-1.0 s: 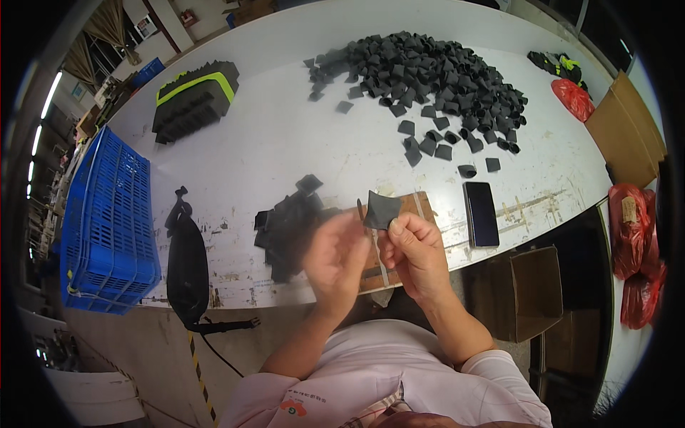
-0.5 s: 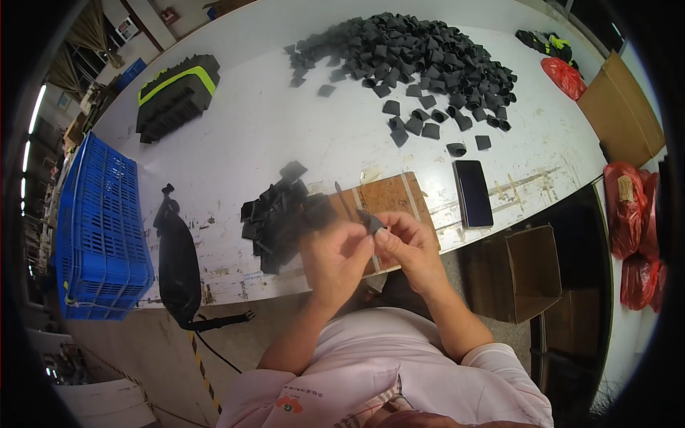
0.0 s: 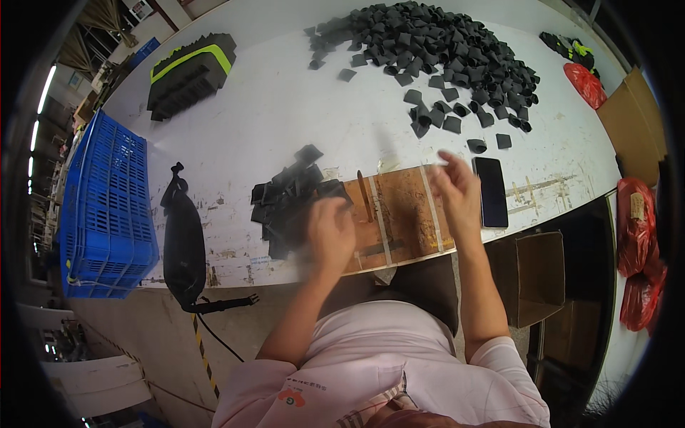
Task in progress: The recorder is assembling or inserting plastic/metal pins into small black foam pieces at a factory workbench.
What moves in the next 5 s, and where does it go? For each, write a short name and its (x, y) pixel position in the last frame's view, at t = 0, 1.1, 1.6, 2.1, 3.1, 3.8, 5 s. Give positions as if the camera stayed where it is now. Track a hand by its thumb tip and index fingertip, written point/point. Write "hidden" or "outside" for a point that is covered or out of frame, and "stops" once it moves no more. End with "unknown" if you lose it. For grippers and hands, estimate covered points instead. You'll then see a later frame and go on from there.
small black fabric loop: hidden (370, 226) (369, 232) (370, 235) (370, 189) (357, 187) (383, 194)
left hand: (349, 213)/(344, 207) (358, 229)/(359, 229) (367, 239)/(365, 238) (363, 232)/(359, 219) (359, 181)/(365, 175) (337, 187)/(338, 174) (383, 217)/(374, 200)
right hand: (434, 167)/(437, 156) (376, 244)/(378, 240) (373, 245)/(378, 229) (381, 233)/(380, 233) (361, 211)/(379, 171) (379, 191)/(377, 181) (400, 201)/(391, 216)

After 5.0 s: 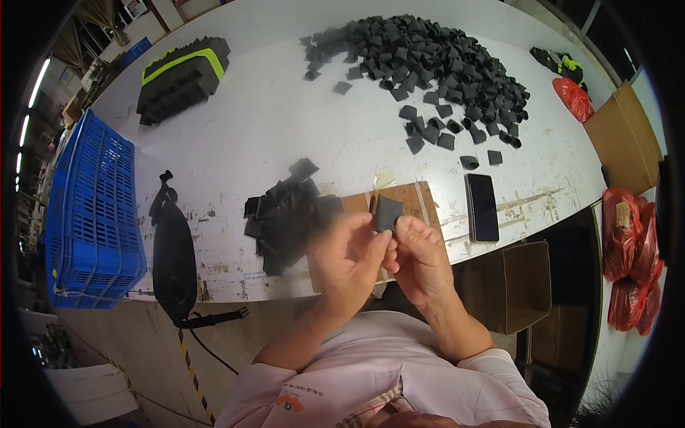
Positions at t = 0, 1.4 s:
left hand: (387, 237)/(378, 220) (295, 177)/(296, 175)
right hand: (403, 221)/(395, 235) (418, 227)/(417, 225)

